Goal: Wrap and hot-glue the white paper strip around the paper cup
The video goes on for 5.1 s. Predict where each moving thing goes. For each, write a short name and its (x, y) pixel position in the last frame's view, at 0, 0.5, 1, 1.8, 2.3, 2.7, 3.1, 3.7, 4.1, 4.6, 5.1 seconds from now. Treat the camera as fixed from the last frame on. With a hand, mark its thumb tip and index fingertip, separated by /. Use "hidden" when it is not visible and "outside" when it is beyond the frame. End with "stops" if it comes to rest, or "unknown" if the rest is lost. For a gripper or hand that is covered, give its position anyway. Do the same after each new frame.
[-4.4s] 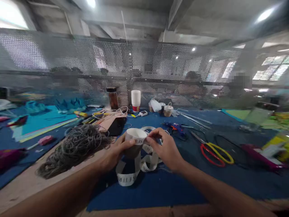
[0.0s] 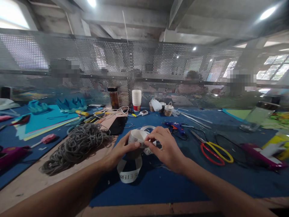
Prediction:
right hand: (146, 142)/(146, 142) (148, 138)/(145, 139) (146, 142)/(144, 140) (146, 144)/(147, 144) (146, 142)/(144, 141) (145, 142)/(145, 142) (147, 144)/(147, 145) (150, 137)/(146, 136) (147, 141)/(146, 140) (150, 136)/(148, 134) (147, 140)/(146, 138)

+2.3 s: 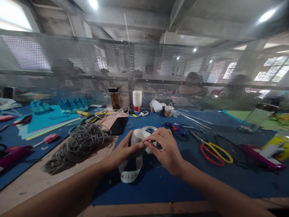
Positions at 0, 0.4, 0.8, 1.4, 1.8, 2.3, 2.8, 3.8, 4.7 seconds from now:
left hand: (145, 143)/(144, 135) (145, 144)/(144, 137) (147, 147)/(145, 138) (141, 139)/(142, 134) (142, 142)/(144, 135) (138, 137)/(144, 133) (142, 141)/(145, 134) stops
right hand: (146, 142)/(145, 141) (146, 142)/(146, 142) (147, 144)/(148, 145) (150, 137)/(147, 136) (147, 141)/(147, 140) (151, 136)/(149, 134) (148, 140)/(147, 138) (152, 137)/(147, 134) (151, 137)/(152, 133)

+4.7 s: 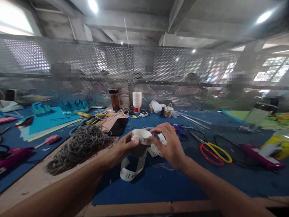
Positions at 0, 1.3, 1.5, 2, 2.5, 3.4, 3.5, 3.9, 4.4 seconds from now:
brown paper cup with white inside: (140, 143) (141, 143) (141, 143) (139, 142) (139, 140) (138, 141) (138, 141) (136, 137) (134, 136)
white paper strip with lettering: (142, 161) (142, 162) (142, 161) (143, 160) (143, 158) (143, 158) (143, 158) (142, 156) (142, 155)
left hand: (140, 140)/(144, 134) (143, 142)/(144, 135) (140, 139)/(144, 134) (139, 137)/(146, 133) (140, 137)/(144, 132) (140, 138)/(143, 133) (140, 138)/(142, 133) (138, 135)/(138, 129) (137, 134)/(136, 128)
right hand: (151, 137)/(151, 134) (149, 139)/(151, 133) (152, 137)/(151, 131) (150, 140)/(150, 130) (149, 140)/(152, 128) (149, 141)/(149, 129) (149, 141)/(149, 129) (151, 138)/(149, 131) (149, 143)/(146, 134)

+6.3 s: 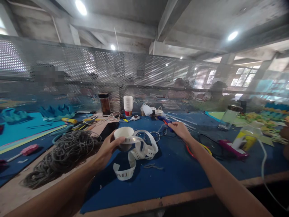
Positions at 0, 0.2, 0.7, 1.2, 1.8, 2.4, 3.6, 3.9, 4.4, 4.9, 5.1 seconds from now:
brown paper cup with white inside: (124, 139) (124, 139) (125, 138) (123, 135) (120, 133) stops
white paper strip with lettering: (136, 154) (136, 154) (136, 153) (136, 152) (133, 152) (133, 152) (132, 150) stops
blue hot glue gun: (165, 121) (163, 118) (153, 115) (154, 125) (149, 133) (148, 133) (146, 134) (145, 135) stops
left hand: (125, 137)/(127, 132) (125, 137)/(127, 132) (126, 137)/(128, 132) (126, 139)/(121, 126) (125, 139)/(119, 124) (124, 140)/(117, 123) (124, 139)/(116, 123) stops
right hand: (168, 124)/(169, 129) (166, 121)/(165, 123) (160, 125)/(157, 126) (152, 138)/(150, 136) (150, 146)/(151, 144) (150, 147)/(153, 145) (146, 146)/(145, 147) (146, 147)/(147, 147) (146, 150)/(148, 148) stops

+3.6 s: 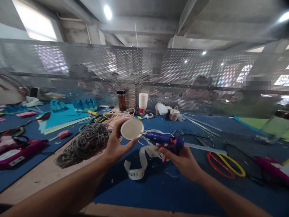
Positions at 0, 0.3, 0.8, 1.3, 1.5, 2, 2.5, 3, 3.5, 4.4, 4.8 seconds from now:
right hand: (160, 150)/(159, 149) (160, 150)/(160, 149) (160, 153)/(162, 151) (160, 153)/(161, 149) (161, 153)/(161, 150) (161, 153)/(161, 148) (162, 151)/(163, 149) (162, 149)/(164, 150) (163, 147)/(165, 148) (164, 145)/(166, 148) (164, 145)/(166, 148)

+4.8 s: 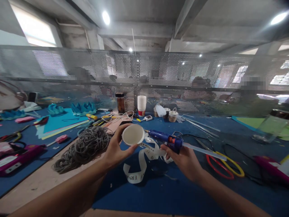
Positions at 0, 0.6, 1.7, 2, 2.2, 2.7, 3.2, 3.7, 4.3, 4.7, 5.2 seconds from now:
blue hot glue gun: (166, 139) (166, 139) (164, 142) (163, 142) (162, 143) (162, 143) (164, 141) (166, 139) (166, 138) (171, 131) (177, 124)
left hand: (137, 143)/(132, 125) (135, 141)/(130, 124) (134, 136)/(130, 123) (134, 136)/(130, 123) (134, 135)/(131, 123) (134, 135)/(130, 122) (133, 135)/(132, 123) (133, 136)/(136, 128) (133, 137)/(138, 131) (131, 134)/(139, 128) (130, 131)/(141, 131)
right hand: (163, 147)/(164, 150) (162, 147)/(164, 148) (160, 151)/(160, 149) (160, 152)/(161, 150) (160, 152)/(161, 151) (160, 153)/(160, 151) (162, 148)/(162, 148) (162, 147)/(163, 148) (162, 145)/(163, 150) (165, 138)/(162, 142) (176, 130)/(175, 135)

